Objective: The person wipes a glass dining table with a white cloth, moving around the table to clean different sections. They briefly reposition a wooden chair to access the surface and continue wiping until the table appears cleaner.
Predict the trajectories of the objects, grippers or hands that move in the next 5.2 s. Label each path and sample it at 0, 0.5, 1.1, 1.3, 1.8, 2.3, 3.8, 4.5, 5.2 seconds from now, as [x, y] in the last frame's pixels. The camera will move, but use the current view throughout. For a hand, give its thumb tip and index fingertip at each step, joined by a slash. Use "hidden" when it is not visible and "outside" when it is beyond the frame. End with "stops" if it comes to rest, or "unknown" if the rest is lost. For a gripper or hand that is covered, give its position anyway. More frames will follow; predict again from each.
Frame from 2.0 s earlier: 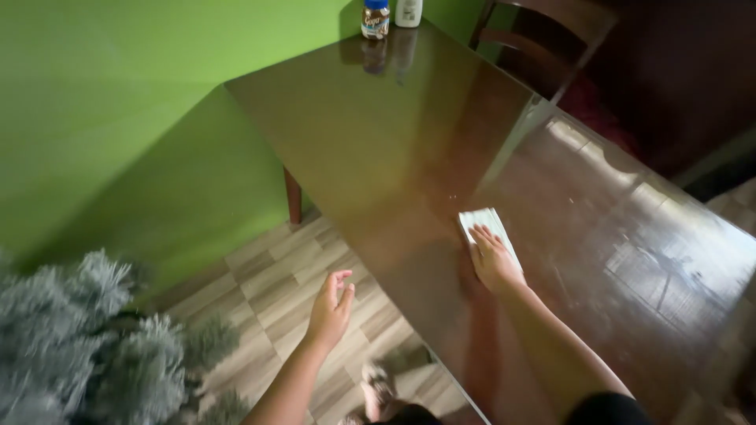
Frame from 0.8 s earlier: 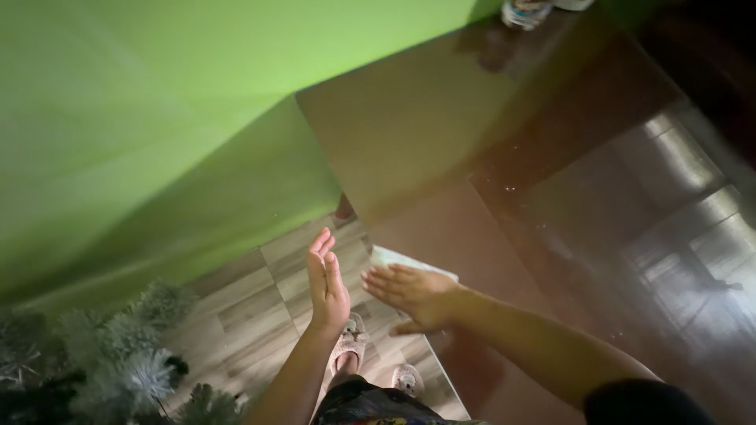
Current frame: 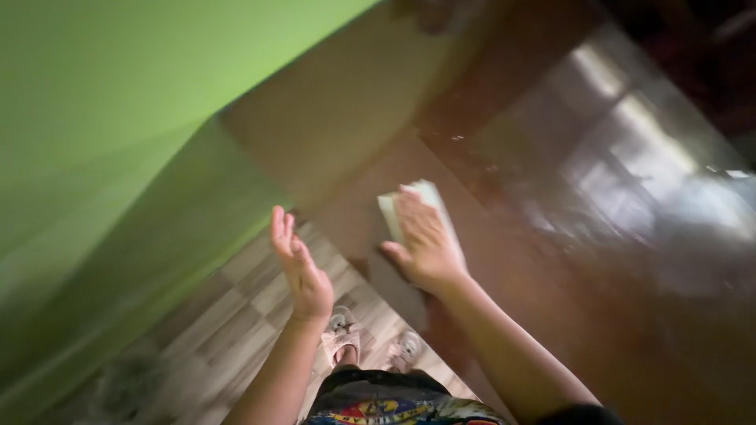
white folded cloth: [421, 222] [504, 256] [574, 282] [560, 286] [423, 289] [322, 209] [507, 214] [591, 241] [388, 173]
left hand: [296, 246]/[281, 213] [359, 246]/[354, 206] [374, 229]/[373, 186] [341, 231]/[339, 190] [326, 262]/[315, 218] [265, 227]/[254, 196] [360, 152]/[368, 123] [381, 132]/[385, 101] [404, 129]/[417, 106]
right hand: [390, 247]/[407, 199] [486, 259]/[491, 236] [536, 280]/[569, 251] [529, 289]/[557, 257] [401, 349]/[385, 285] [304, 267]/[280, 216] [468, 201]/[485, 193] [566, 206]/[605, 211] [354, 185]/[372, 148]

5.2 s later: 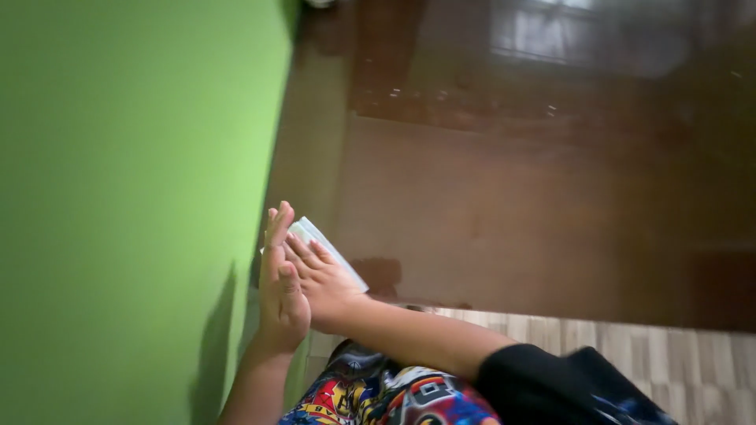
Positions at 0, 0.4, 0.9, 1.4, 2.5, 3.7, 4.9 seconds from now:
white folded cloth: [315, 260] [551, 237] [473, 280] [568, 238] [195, 240] [286, 178] [392, 208]
left hand: [284, 265]/[286, 211] [384, 246]/[385, 196] [446, 242]/[444, 198] [383, 261]/[378, 214] [118, 326]/[97, 284] [111, 258]/[129, 216] [272, 258]/[286, 215]
right hand: [291, 299]/[282, 249] [512, 244]/[537, 208] [443, 317]/[452, 261] [523, 252]/[544, 210] [190, 271]/[172, 273] [268, 181]/[265, 166] [364, 222]/[377, 182]

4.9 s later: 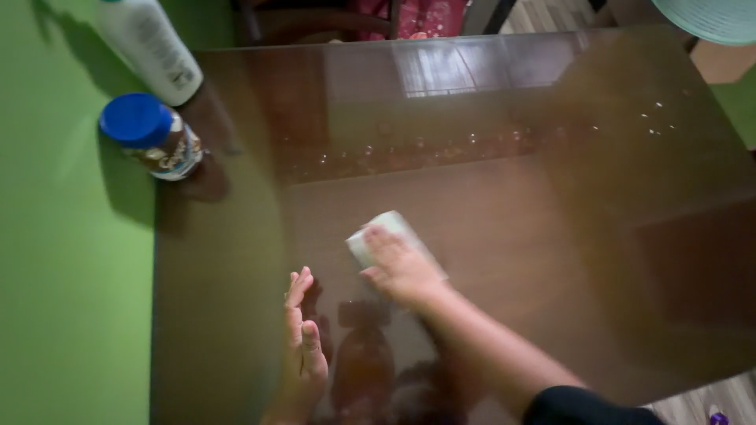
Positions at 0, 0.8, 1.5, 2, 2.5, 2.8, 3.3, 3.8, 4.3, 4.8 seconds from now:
white folded cloth: [393, 250] [515, 222] [270, 304] [205, 207] [404, 157] [340, 183] [220, 187] [271, 112] [306, 141] [359, 139]
jar with blue lid: [154, 138] [154, 138] [154, 138] [154, 138] [174, 111] [177, 102] [144, 92] [135, 116] [130, 117] [128, 116]
left hand: [310, 326]/[307, 281] [408, 307]/[393, 263] [252, 363]/[234, 309] [149, 276]/[131, 241] [195, 118]/[119, 121] [192, 102]/[126, 103] [152, 91]/[84, 73] [141, 110]/[78, 90] [158, 112]/[95, 97] [158, 110]/[91, 92]
right hand: [371, 271]/[374, 230] [490, 251]/[484, 209] [270, 351]/[236, 331] [180, 221]/[174, 185] [377, 155]/[389, 125] [329, 184]/[319, 168] [196, 215]/[166, 188] [257, 122]/[258, 86] [298, 144]/[293, 112] [341, 143]/[343, 112]

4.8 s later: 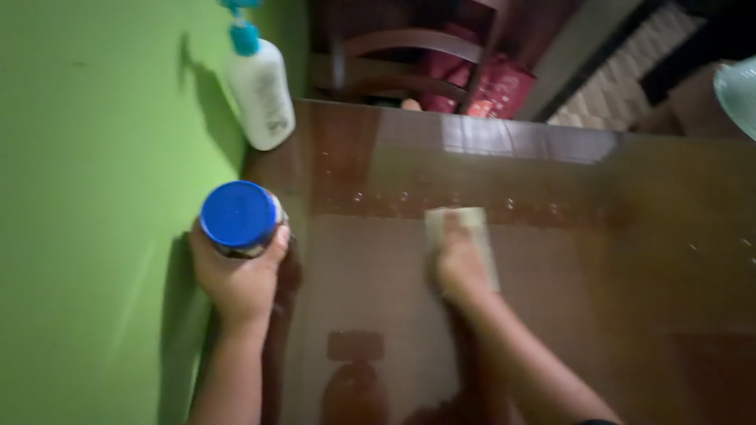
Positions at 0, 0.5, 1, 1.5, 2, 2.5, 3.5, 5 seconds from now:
white folded cloth: [461, 248] [322, 180] [545, 234] [439, 291] [543, 306] [671, 356] outside outside
jar with blue lid: [242, 221] [247, 238] [241, 231] [271, 240] [346, 274] [441, 295] stops
left hand: [284, 228]/[223, 209] [284, 241]/[230, 221] [282, 239]/[215, 219] [307, 246]/[237, 231] [399, 295]/[322, 289] outside/[537, 407] outside outside
right hand: [440, 249]/[445, 215] [302, 183]/[305, 147] [525, 221]/[543, 200] [432, 298]/[430, 258] [516, 306]/[527, 276] [627, 347]/[640, 315] outside/[633, 410] outside

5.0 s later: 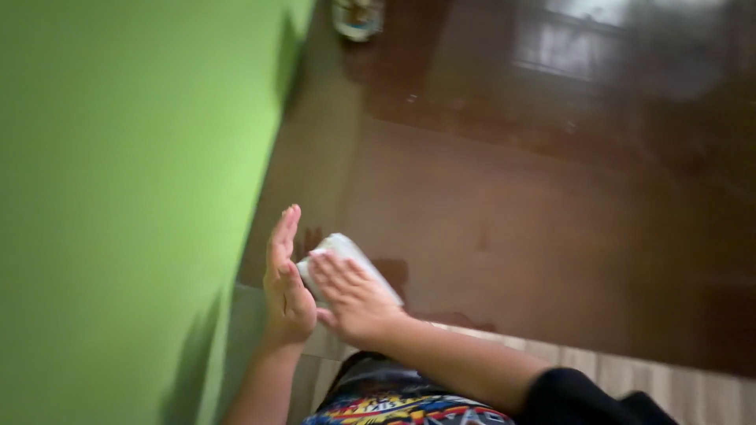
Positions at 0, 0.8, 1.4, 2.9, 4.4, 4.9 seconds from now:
white folded cloth: [346, 276] [526, 294] [708, 301] [616, 310] [708, 248] [516, 164]
left hand: [285, 265]/[291, 212] [545, 268]/[537, 229] [626, 289]/[598, 245] [638, 285]/[607, 238] [648, 267]/[602, 214] [539, 202]/[511, 167]
right hand: [322, 314]/[319, 265] [488, 319]/[503, 270] [665, 323]/[676, 274] [602, 365]/[569, 301] [654, 278]/[657, 225] [484, 181]/[493, 141]

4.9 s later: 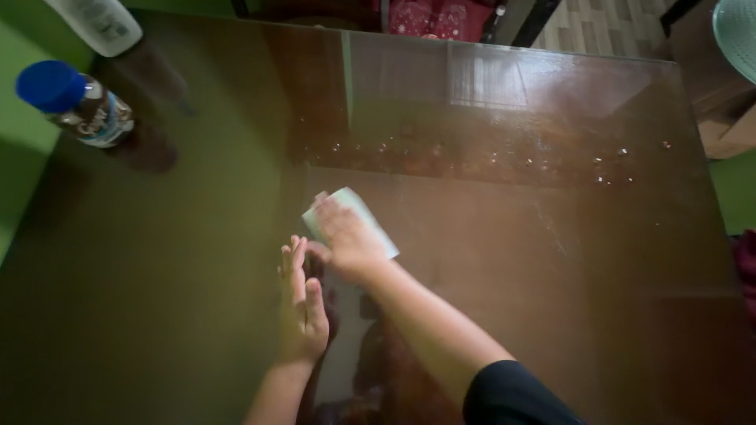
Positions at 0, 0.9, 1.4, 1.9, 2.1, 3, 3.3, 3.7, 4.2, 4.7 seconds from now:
white folded cloth: [350, 228] [319, 191] [466, 168] [390, 186] [415, 214] [516, 236] [485, 315] [504, 264] [508, 255] [464, 364]
left hand: [314, 282]/[305, 243] [280, 198]/[269, 172] [289, 205]/[277, 178] [299, 211]/[283, 183] [300, 213]/[285, 184] [331, 242]/[310, 209] [324, 243]/[299, 208] [329, 254]/[313, 223] [415, 309]/[396, 262] [423, 346]/[396, 285]
right hand: [316, 250]/[325, 207] [293, 217]/[284, 183] [439, 147]/[460, 128] [358, 179]/[391, 153] [379, 220]/[402, 186] [474, 245]/[489, 206] [457, 349]/[453, 293] [468, 295]/[467, 247] [478, 286]/[471, 241] [443, 423]/[426, 357]

